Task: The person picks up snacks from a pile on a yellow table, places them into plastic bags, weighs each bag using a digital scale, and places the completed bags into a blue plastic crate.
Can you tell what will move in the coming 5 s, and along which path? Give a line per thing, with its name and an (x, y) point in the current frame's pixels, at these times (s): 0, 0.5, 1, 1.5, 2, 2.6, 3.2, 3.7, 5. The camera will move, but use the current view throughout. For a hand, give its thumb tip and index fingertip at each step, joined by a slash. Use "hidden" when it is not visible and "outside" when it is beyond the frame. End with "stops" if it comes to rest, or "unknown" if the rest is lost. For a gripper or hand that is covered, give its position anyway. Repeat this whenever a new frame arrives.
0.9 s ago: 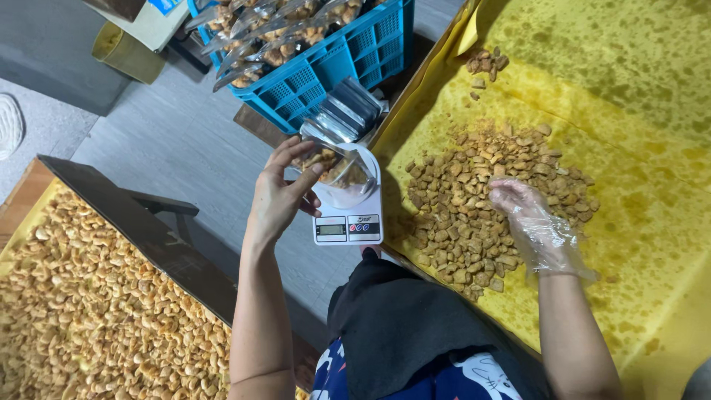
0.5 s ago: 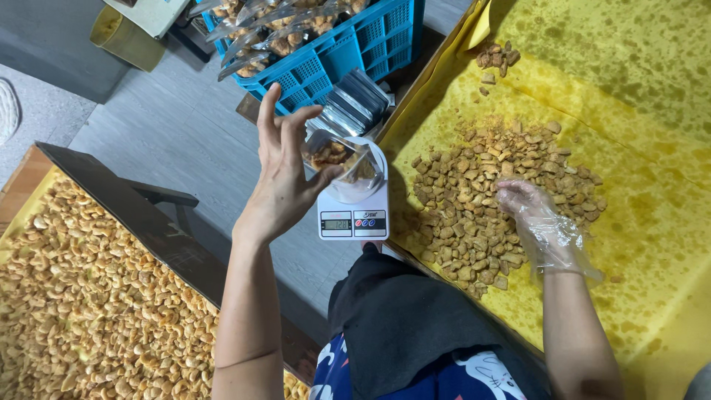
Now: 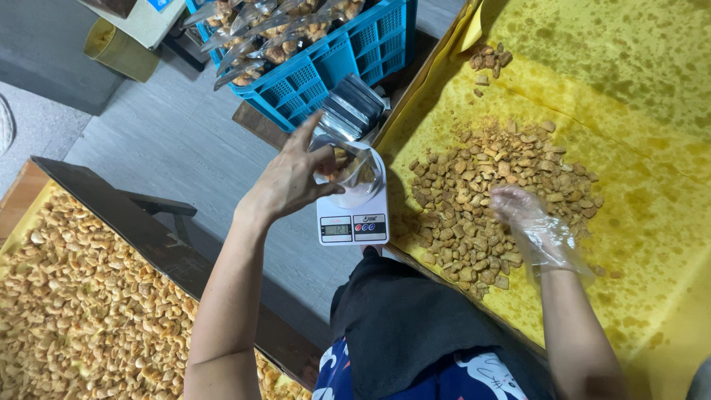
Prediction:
clear plastic pouch of snacks: (347, 167) (435, 103) (513, 114) (463, 166) (459, 248) (443, 243) (446, 242) (428, 230) outside
left hand: (340, 188)/(333, 159) (408, 50)/(380, 58) (524, 83)/(509, 61) (479, 122)/(458, 117) (469, 196)/(450, 187) (479, 180)/(466, 175) (418, 179)/(411, 174) (405, 171)/(414, 170) (258, 32)/(253, 31)
right hand: (489, 201)/(489, 194) (473, 177)/(452, 174) (536, 176)/(516, 141) (525, 220)/(489, 192) (495, 198)/(471, 179) (483, 185)/(470, 177) (488, 185)/(475, 187) (445, 165)/(436, 158) (322, 14)/(327, 13)

